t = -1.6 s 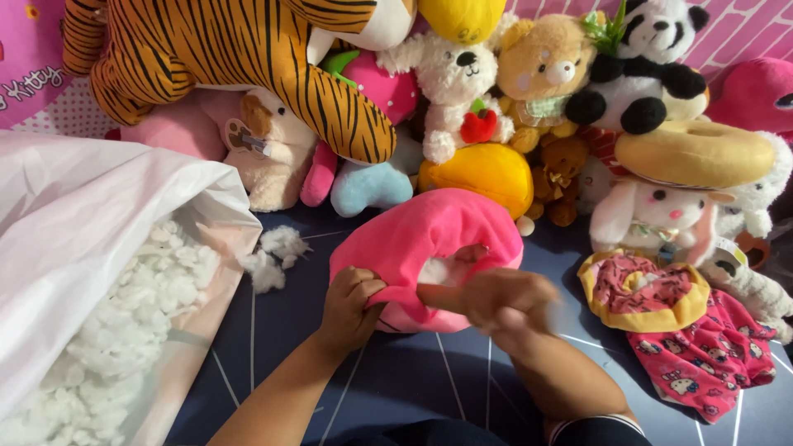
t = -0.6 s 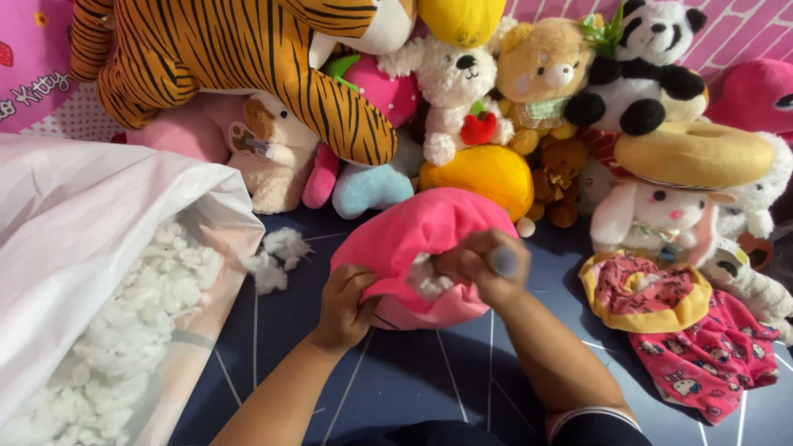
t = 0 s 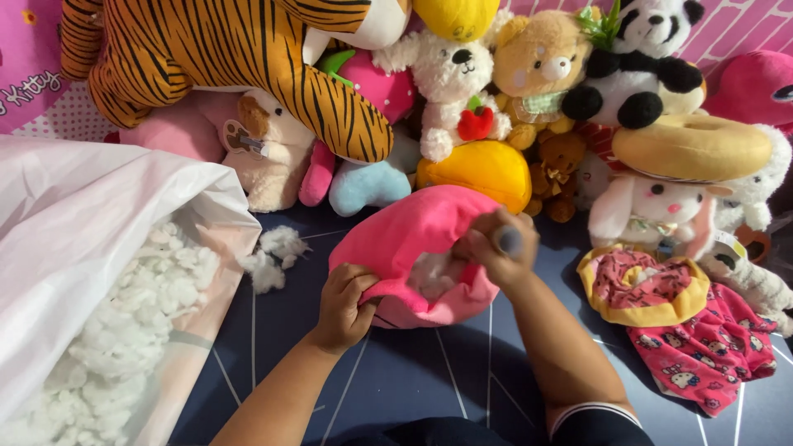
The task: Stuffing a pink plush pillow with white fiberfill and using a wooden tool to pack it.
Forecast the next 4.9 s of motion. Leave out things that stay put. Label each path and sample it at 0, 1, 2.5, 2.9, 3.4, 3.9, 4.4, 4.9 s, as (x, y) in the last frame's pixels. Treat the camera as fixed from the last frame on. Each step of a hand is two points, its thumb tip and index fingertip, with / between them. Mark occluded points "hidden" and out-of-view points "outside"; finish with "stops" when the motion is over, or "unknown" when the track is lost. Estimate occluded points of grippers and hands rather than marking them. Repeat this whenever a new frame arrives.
wooden stick tool: (488, 244) (453, 263) (468, 287) (506, 284) (465, 258) (472, 233) (469, 233) (463, 229)
left hand: (383, 289)/(380, 285) (385, 286)/(383, 282) (389, 291)/(385, 284) (380, 287)/(374, 279) (371, 278)/(365, 274) (372, 279)/(365, 277) (376, 281)/(368, 279) (381, 286)/(374, 284)
right hand: (466, 233)/(474, 242) (432, 266)/(439, 268) (472, 288)/(476, 295) (521, 305)/(523, 310) (462, 247)/(474, 255) (446, 226)/(456, 233) (441, 232)/(451, 238) (437, 223)/(448, 232)

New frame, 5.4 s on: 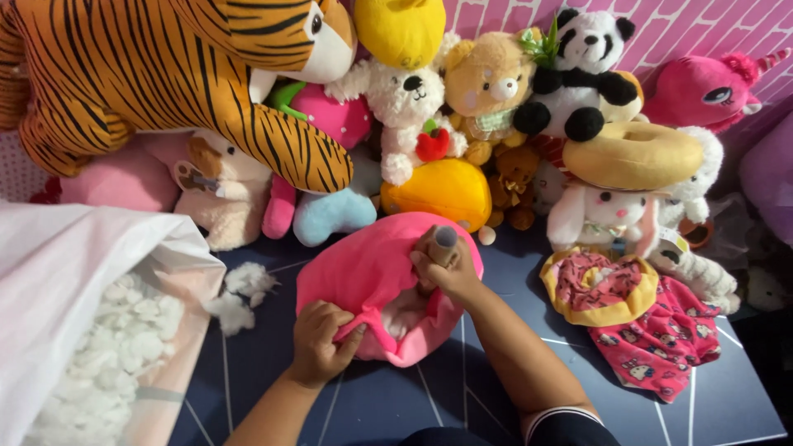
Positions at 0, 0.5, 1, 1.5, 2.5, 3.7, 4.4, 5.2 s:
pink plush cat-face pillow: (387, 286) (390, 289) (418, 313) (423, 324) (428, 320) (427, 321) (421, 322) (427, 328)
wooden stick tool: (439, 251) (518, 236) (526, 267) (450, 285) (440, 318) (440, 299) (484, 257) (437, 308)
left hand: (364, 323)/(353, 322) (374, 328)/(357, 331) (424, 401)/(395, 397) (418, 404)/(405, 388) (407, 339)/(383, 330) (404, 344)/(394, 327) (378, 310)/(366, 283) (390, 335)/(366, 288)
right hand: (414, 253)/(422, 255) (529, 217)/(528, 201) (523, 272)/(529, 243) (416, 274)/(420, 247) (408, 305)/(401, 280) (407, 299)/(401, 270) (453, 246)/(460, 219) (402, 309)/(395, 279)

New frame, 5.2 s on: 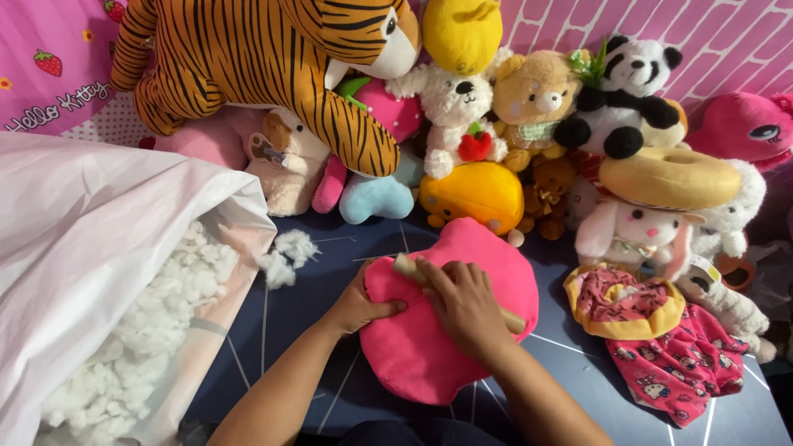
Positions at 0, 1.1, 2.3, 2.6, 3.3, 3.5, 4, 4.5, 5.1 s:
wooden stick tool: (460, 294) (448, 296) (447, 297) (470, 276) (525, 259) (492, 274) (473, 275) (513, 262) (448, 296)
right hand: (427, 289)/(424, 261) (416, 294)/(414, 272) (414, 293)/(413, 271) (439, 263)/(444, 244) (497, 239)/(508, 220) (469, 266)/(475, 238) (441, 263)/(445, 241) (485, 244)/(494, 226) (414, 293)/(413, 266)

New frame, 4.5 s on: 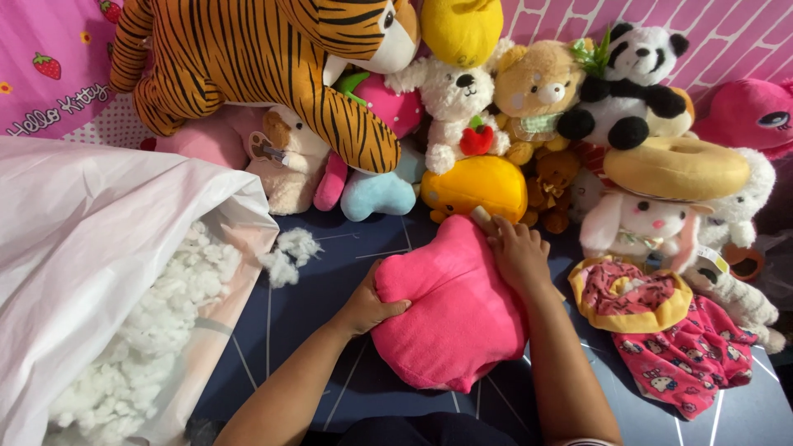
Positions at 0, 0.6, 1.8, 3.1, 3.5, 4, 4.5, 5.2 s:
wooden stick tool: (518, 255) (452, 291) (480, 280) (519, 253) (469, 276) (505, 256) (487, 272) (499, 257)
right hand: (489, 237)/(498, 220) (418, 288)/(417, 260) (451, 273)/(454, 244) (491, 240)/(494, 212) (433, 269)/(432, 247) (474, 240)/(480, 219) (454, 266)/(457, 237) (468, 243)/(475, 221)

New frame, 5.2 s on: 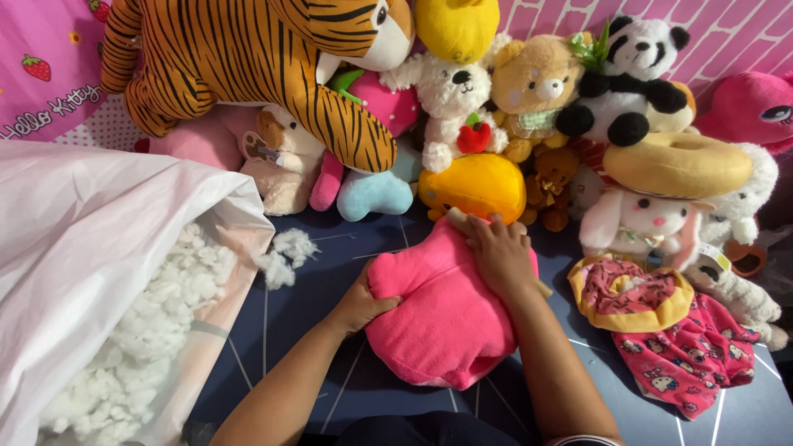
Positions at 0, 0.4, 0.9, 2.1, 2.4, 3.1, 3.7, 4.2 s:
wooden stick tool: (499, 254) (521, 246) (471, 273) (467, 273) (480, 263) (518, 256) (478, 264) (522, 250)
right hand: (468, 240)/(475, 218) (491, 231)/(497, 209) (434, 267)/(435, 244) (431, 270)/(431, 246) (445, 254)/(449, 231) (487, 246)/(489, 215) (443, 255)/(446, 232) (490, 233)/(499, 214)

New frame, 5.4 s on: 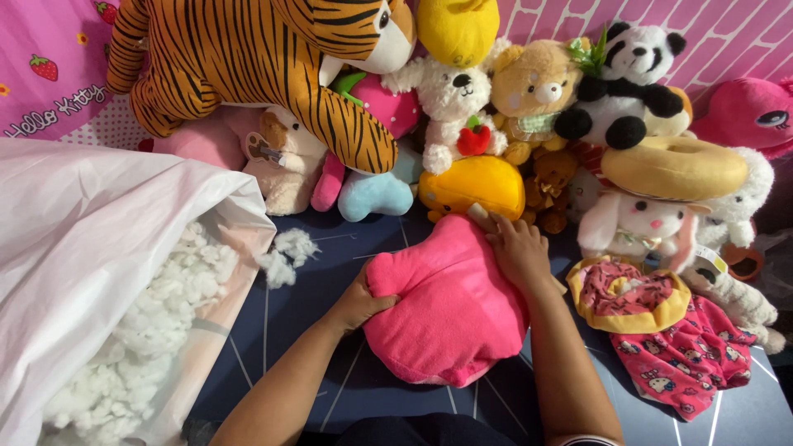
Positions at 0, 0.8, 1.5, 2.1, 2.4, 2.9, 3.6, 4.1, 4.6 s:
pink plush cat-face pillow: (446, 304) (445, 300) (436, 299) (422, 299) (423, 274) (423, 297) (419, 303) (413, 306) (425, 299)
wooden stick tool: (517, 250) (472, 267) (509, 251) (497, 241) (557, 233) (433, 314) (463, 260) (487, 260) (427, 302)
left hand: (401, 299)/(388, 258) (392, 301)/(380, 259) (390, 293)/(376, 253) (374, 286)/(359, 250) (388, 352)/(398, 323) (405, 391)/(413, 352) (383, 383)/(402, 375) (397, 376)/(415, 382) (379, 382)/(402, 374)
right hand: (486, 235)/(495, 218) (437, 261)/(439, 237) (481, 236)/(492, 215) (480, 228)/(493, 217) (552, 227)/(557, 207) (418, 325)/(424, 285) (439, 248)/(446, 226) (469, 261)/(471, 238) (401, 298)/(392, 265)

